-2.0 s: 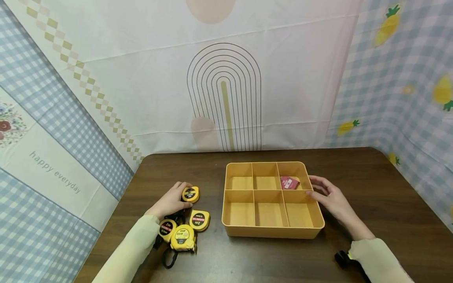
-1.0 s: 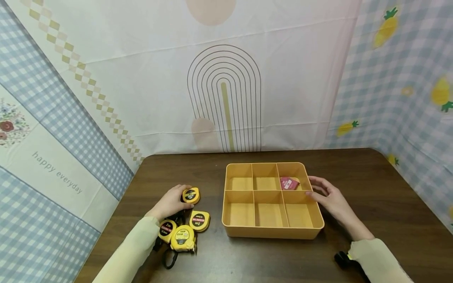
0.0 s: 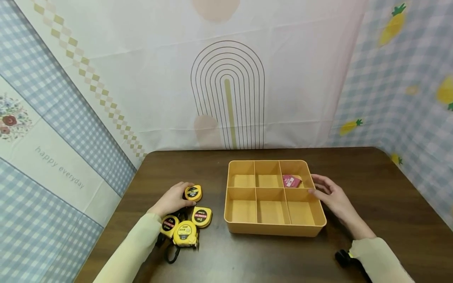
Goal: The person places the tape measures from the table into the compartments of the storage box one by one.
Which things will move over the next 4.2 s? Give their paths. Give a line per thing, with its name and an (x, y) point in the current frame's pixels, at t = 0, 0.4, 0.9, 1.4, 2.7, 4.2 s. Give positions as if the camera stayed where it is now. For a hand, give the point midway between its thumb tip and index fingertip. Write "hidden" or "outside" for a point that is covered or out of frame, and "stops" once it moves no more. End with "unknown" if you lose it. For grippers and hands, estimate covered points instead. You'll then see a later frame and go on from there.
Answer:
yellow tape measure with black and yellow label: (193, 193) (193, 193) (193, 193) (192, 192) (190, 182) (196, 169)
left hand: (197, 194) (197, 193) (197, 193) (195, 192) (192, 181) (199, 170)

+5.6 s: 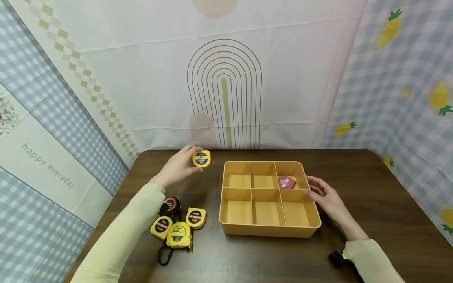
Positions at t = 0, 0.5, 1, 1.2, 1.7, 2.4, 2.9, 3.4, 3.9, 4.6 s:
yellow tape measure with black and yellow label: (202, 159) (204, 155) (210, 149) (213, 146) (218, 141) (230, 140) (239, 142) (247, 143) (253, 143) (261, 151)
left hand: (205, 160) (208, 157) (213, 151) (216, 148) (221, 143) (233, 141) (242, 143) (249, 144) (255, 145) (264, 153)

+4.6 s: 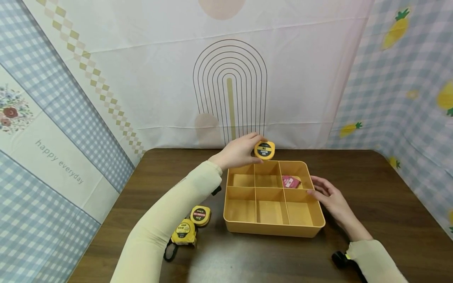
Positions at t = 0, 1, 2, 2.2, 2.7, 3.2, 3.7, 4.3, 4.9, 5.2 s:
yellow tape measure with black and yellow label: (265, 150) (269, 162) (268, 166) (269, 168) (269, 168) (269, 169) (269, 172) (270, 173) (266, 182) (266, 182)
left hand: (267, 153) (271, 164) (270, 168) (271, 169) (270, 170) (271, 171) (271, 173) (272, 174) (272, 170) (273, 170)

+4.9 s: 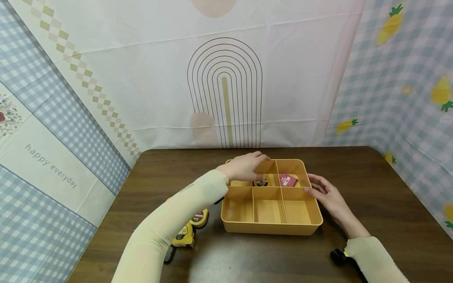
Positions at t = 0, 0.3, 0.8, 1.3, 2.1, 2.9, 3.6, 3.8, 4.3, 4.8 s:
left hand: (269, 169) (270, 169) (268, 169) (263, 171) (254, 172) (247, 173) (233, 176) (229, 177) (220, 182) (215, 189)

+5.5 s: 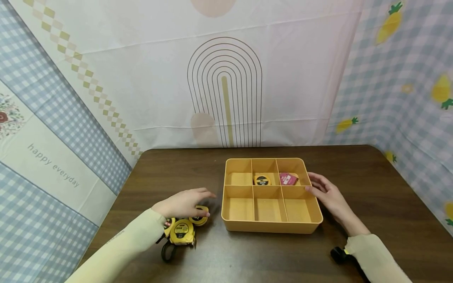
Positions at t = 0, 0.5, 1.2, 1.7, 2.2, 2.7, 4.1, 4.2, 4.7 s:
yellow tape measure with black and red label: (199, 216) (200, 214) (201, 215) (201, 215) (203, 211) (204, 206) stops
left hand: (215, 205) (214, 213) (209, 218) (208, 217) (212, 212) (211, 207) stops

